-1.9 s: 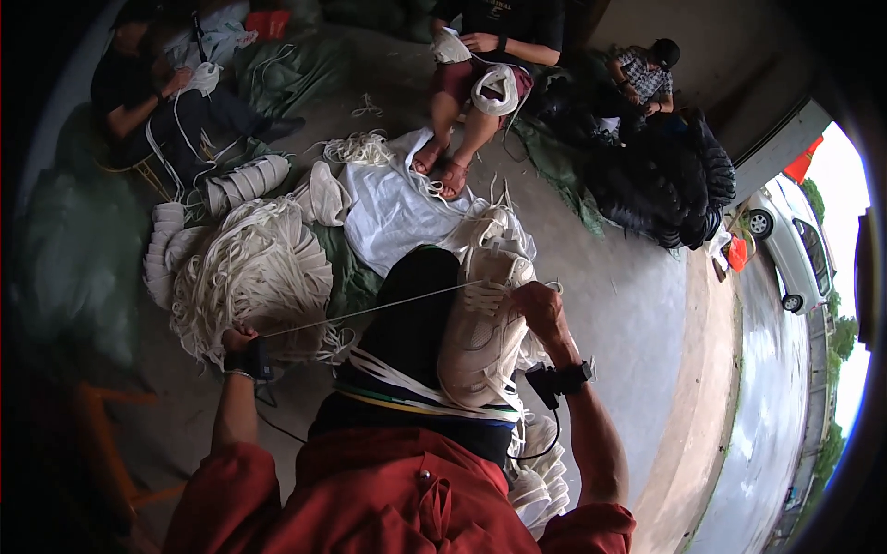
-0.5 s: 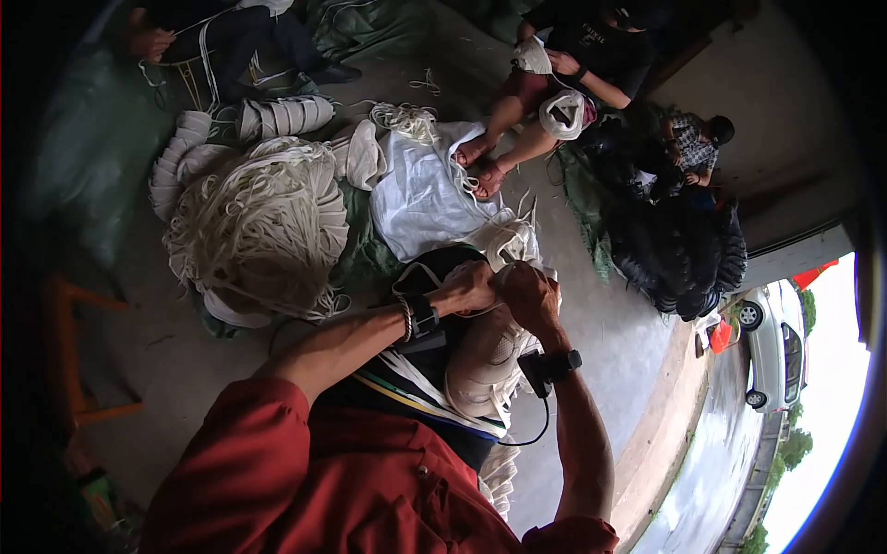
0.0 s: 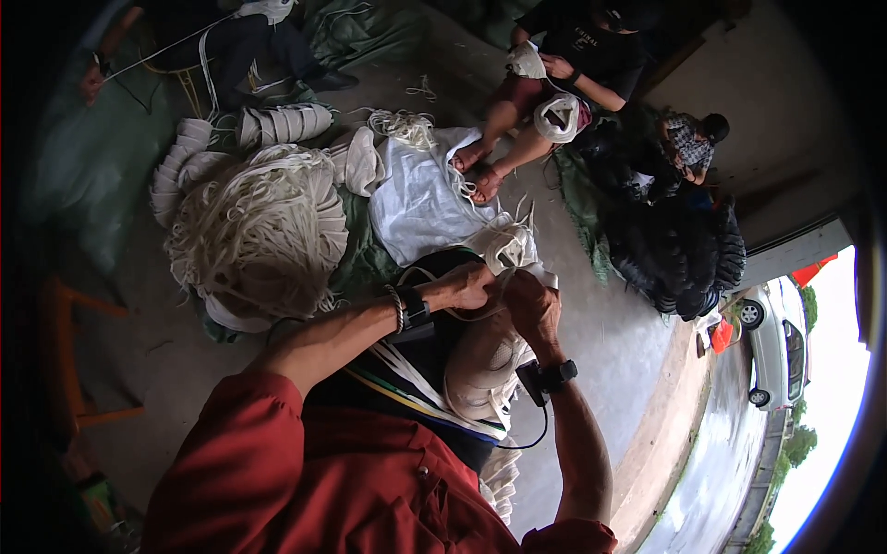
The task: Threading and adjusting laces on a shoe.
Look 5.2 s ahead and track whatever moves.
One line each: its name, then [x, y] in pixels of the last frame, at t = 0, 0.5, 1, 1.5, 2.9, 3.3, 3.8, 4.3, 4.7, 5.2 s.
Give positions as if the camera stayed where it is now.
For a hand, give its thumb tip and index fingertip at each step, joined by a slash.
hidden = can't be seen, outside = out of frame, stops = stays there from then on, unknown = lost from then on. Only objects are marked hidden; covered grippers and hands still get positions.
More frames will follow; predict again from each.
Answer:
cream flat shoelace: [499, 285] [501, 292] [514, 300] [532, 313] [521, 316] [501, 293] [533, 302] [512, 300] [505, 296] [509, 304]
left hand: [486, 295]/[487, 293] [488, 287]/[503, 279] [481, 288]/[493, 277] [540, 308]/[532, 312] [527, 301]/[523, 300] [402, 239]/[399, 244] [439, 224]/[446, 234] [295, 195]/[300, 196] [464, 301]/[466, 290] [476, 295]/[478, 292]
right hand: [510, 294]/[511, 289] [504, 294]/[504, 286] [552, 286]/[554, 283] [550, 317]/[549, 303] [539, 310]/[542, 303] [537, 295]/[536, 290] [636, 288]/[620, 298] [629, 303]/[619, 299] [539, 311]/[535, 303] [542, 298]/[549, 297]

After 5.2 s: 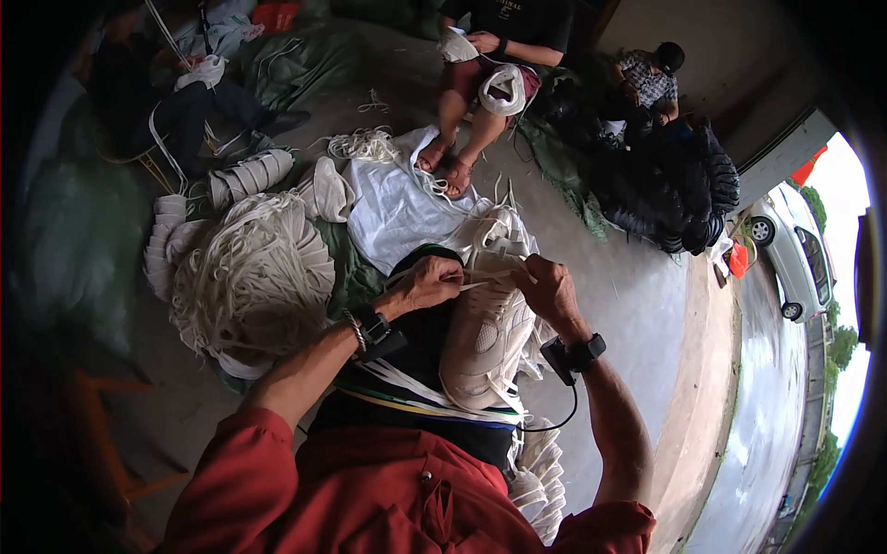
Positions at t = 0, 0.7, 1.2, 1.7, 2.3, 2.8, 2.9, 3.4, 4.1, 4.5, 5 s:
cream flat shoelace: [488, 288] [496, 278] [492, 282] [494, 282] [498, 290] [498, 290] [497, 291] [493, 292] [493, 288] [477, 270] [475, 280]
left hand: [453, 288]/[455, 284] [392, 232]/[399, 224] [263, 226]/[267, 221] [404, 233]/[408, 232] [462, 269]/[462, 276] [469, 271]/[468, 270] [467, 270]/[465, 269] [461, 264]/[455, 267] [460, 266]/[456, 267] [461, 263]/[460, 262] [458, 266]/[469, 253]
right hand: [519, 274]/[527, 270] [617, 251]/[612, 262] [712, 266]/[709, 264] [735, 307]/[731, 302] [693, 361]/[690, 357] [642, 326]/[635, 323] [606, 309]/[596, 310] [529, 289]/[522, 302] [530, 267]/[534, 267] [478, 263]/[478, 256] [476, 264]/[480, 261]

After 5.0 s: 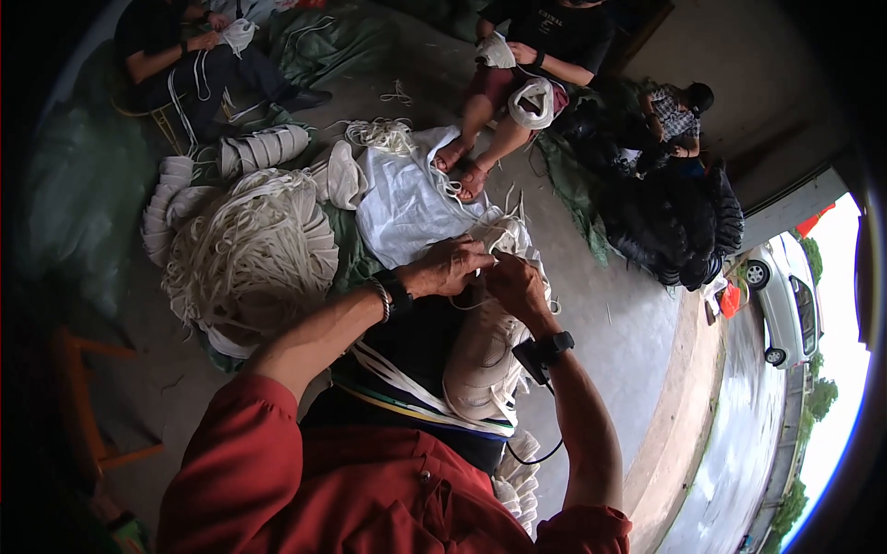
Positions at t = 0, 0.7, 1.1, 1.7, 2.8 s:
cream sneaker upper: [488, 346] [496, 350] [505, 333] [496, 353] [494, 344]
cream flat shoelace: [488, 291] [522, 305] [515, 307] [518, 311] [507, 285]
left hand: [473, 275]/[486, 264] [525, 290]/[524, 285] [534, 399]/[531, 391] [529, 292]/[525, 292] [419, 224]/[424, 233]
right hand: [492, 276]/[495, 273] [546, 297]/[547, 287] [539, 304]/[530, 283] [535, 307]/[540, 296] [590, 250]/[577, 253]

